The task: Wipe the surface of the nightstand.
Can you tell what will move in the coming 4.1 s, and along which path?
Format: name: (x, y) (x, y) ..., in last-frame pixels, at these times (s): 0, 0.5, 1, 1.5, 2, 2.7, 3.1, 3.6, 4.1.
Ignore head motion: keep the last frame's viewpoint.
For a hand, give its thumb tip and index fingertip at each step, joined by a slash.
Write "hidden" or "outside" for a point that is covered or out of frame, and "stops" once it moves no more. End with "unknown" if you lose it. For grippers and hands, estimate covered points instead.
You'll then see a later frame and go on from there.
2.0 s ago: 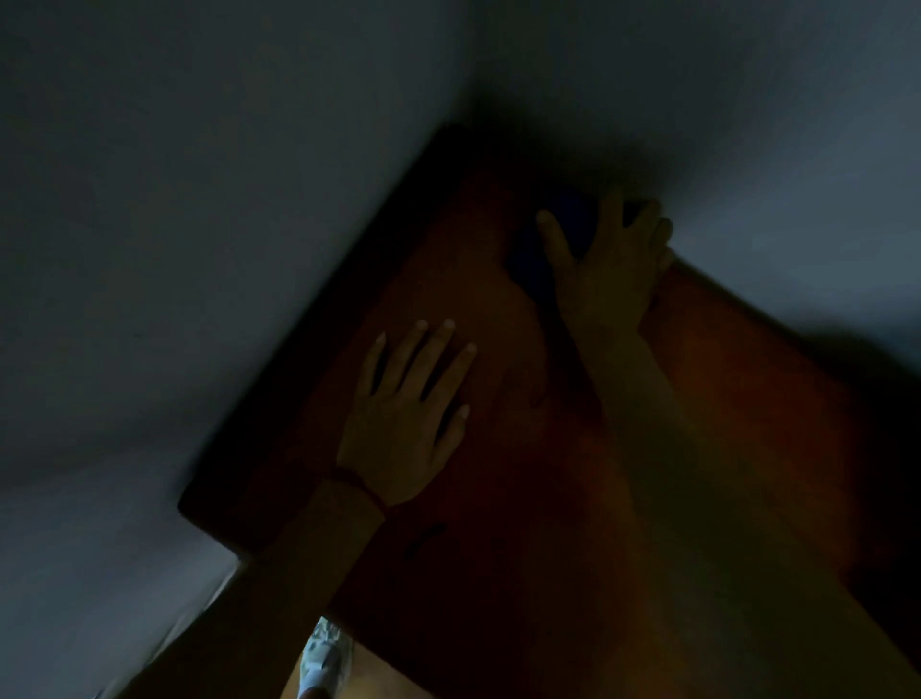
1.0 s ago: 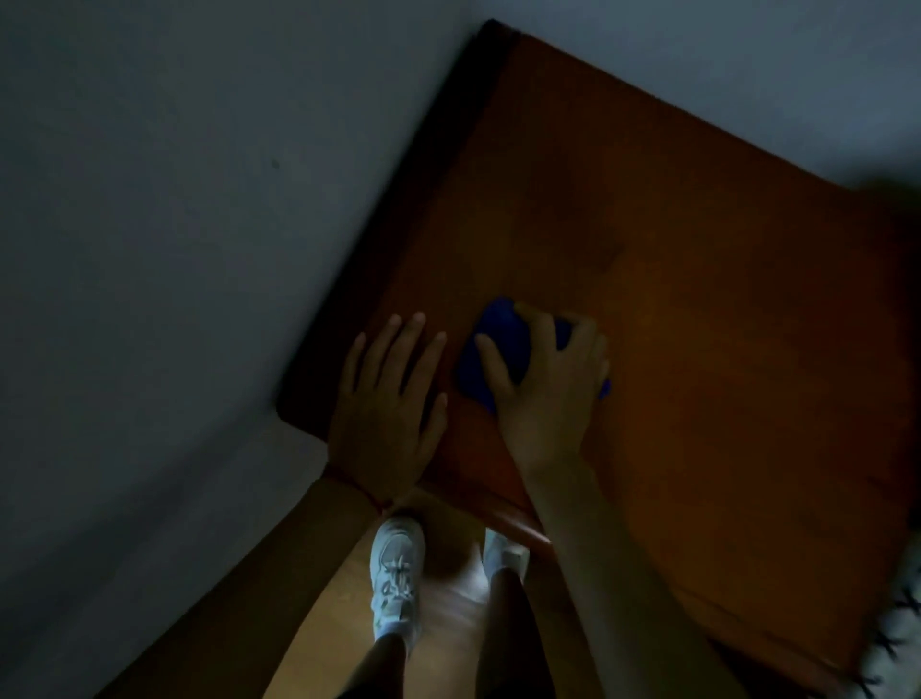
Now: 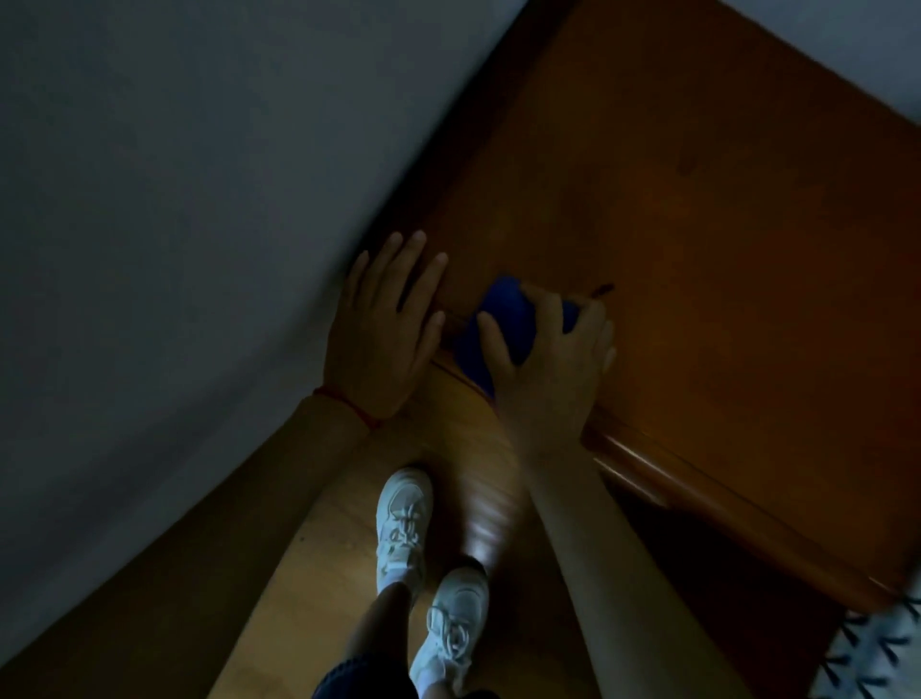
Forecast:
blue cleaning cloth: (507, 329) (509, 275) (566, 149) (621, 56) outside (587, 106) (564, 133) (526, 128) (513, 205)
left hand: (438, 300)/(432, 251) (449, 289)/(443, 243) (528, 209)/(510, 188) (534, 210)/(528, 156) (547, 193)/(527, 158) (543, 206)/(525, 159) (528, 253)/(481, 221) (526, 266)/(481, 232) (515, 290)/(441, 289)
right hand: (481, 311)/(522, 291) (488, 254)/(528, 241) (553, 121)/(589, 123) (607, 21)/(638, 19) outside (563, 94)/(582, 66) (539, 116)/(562, 88) (497, 119)/(511, 81) (484, 208)/(484, 165)

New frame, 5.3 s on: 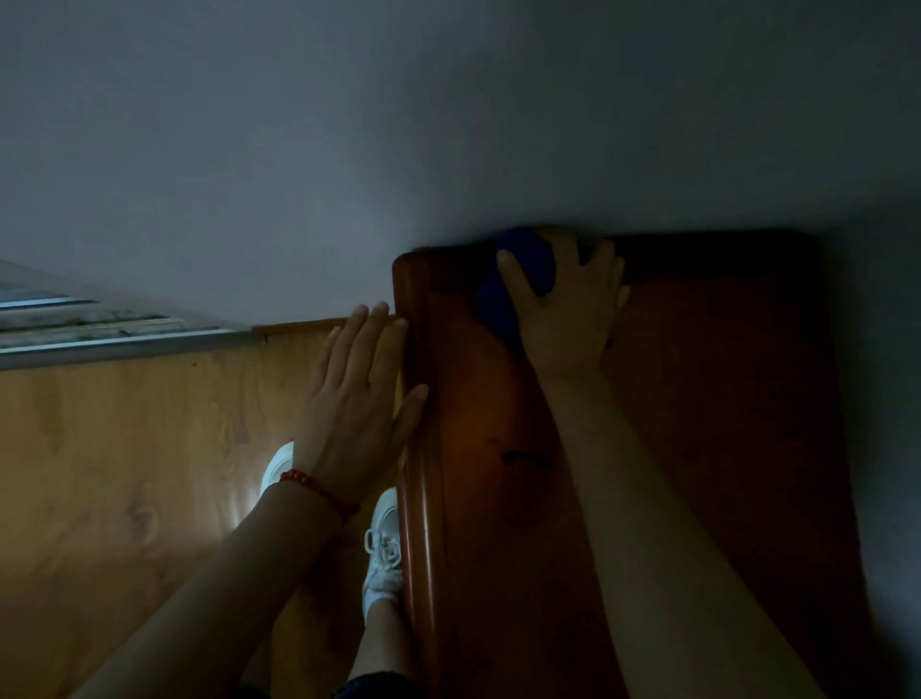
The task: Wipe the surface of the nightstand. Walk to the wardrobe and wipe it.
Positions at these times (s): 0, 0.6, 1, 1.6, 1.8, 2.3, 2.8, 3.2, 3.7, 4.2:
blue cleaning cloth: (524, 277) (616, 276) (712, 267) (740, 329) (730, 407) outside hidden hidden hidden hidden
left hand: (425, 376)/(392, 323) (536, 373)/(509, 318) (539, 376)/(513, 320) (446, 433)/(429, 349) (380, 547)/(315, 445) unknown
right hand: (501, 249)/(535, 225) (606, 249)/(632, 223) (705, 237)/(750, 221) (709, 305)/(750, 262) (690, 394)/(736, 322) outside/(654, 587) unknown

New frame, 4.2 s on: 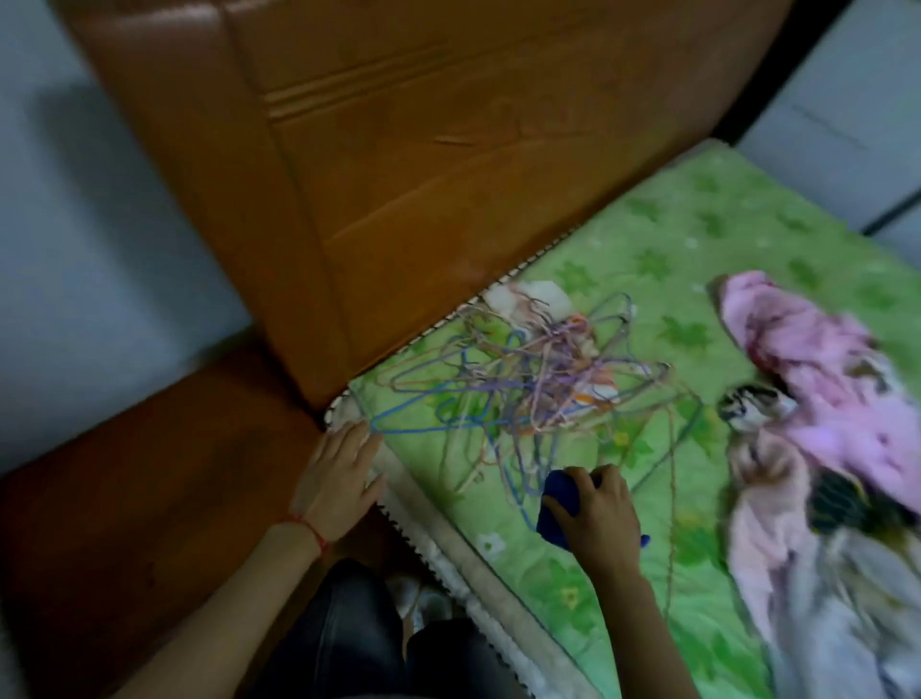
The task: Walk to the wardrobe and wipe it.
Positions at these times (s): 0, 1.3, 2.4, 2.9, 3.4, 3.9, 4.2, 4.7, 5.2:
blue cleaning cloth: (563, 506) outside hidden hidden hidden hidden hidden hidden hidden
left hand: (384, 477)/(368, 457) outside outside unknown
right hand: (550, 502)/(570, 479) outside unknown

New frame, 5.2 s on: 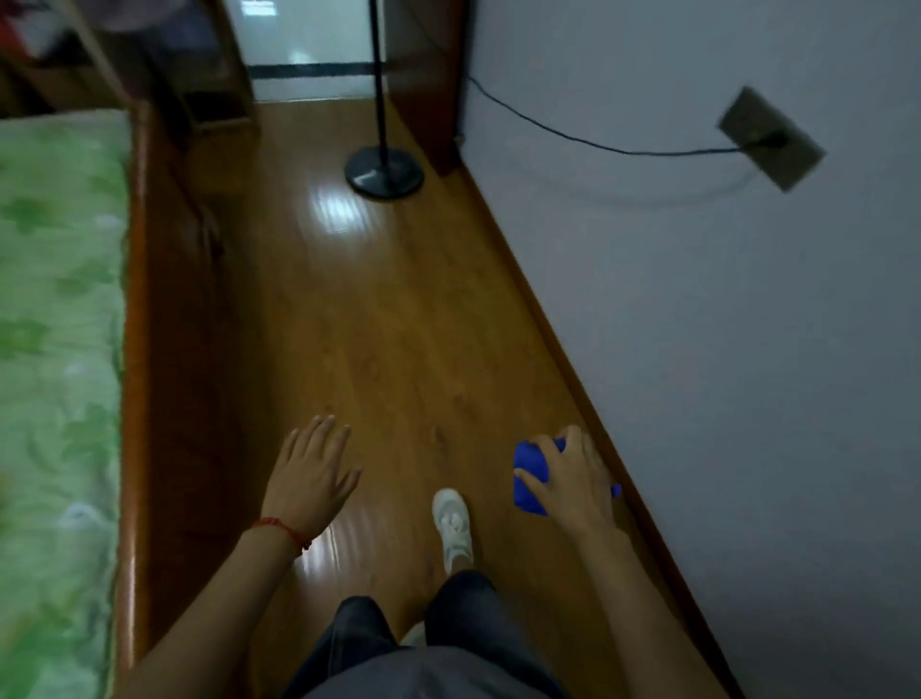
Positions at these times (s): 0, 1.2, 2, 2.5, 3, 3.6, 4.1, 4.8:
blue cleaning cloth: (535, 473) (391, 150) (296, 41) outside outside outside outside outside
left hand: (363, 459)/(345, 416) (278, 167)/(258, 148) (211, 44)/(194, 33) outside outside outside outside outside
right hand: (519, 463)/(531, 435) (378, 145)/(385, 133) (286, 37)/(291, 31) outside outside outside outside outside

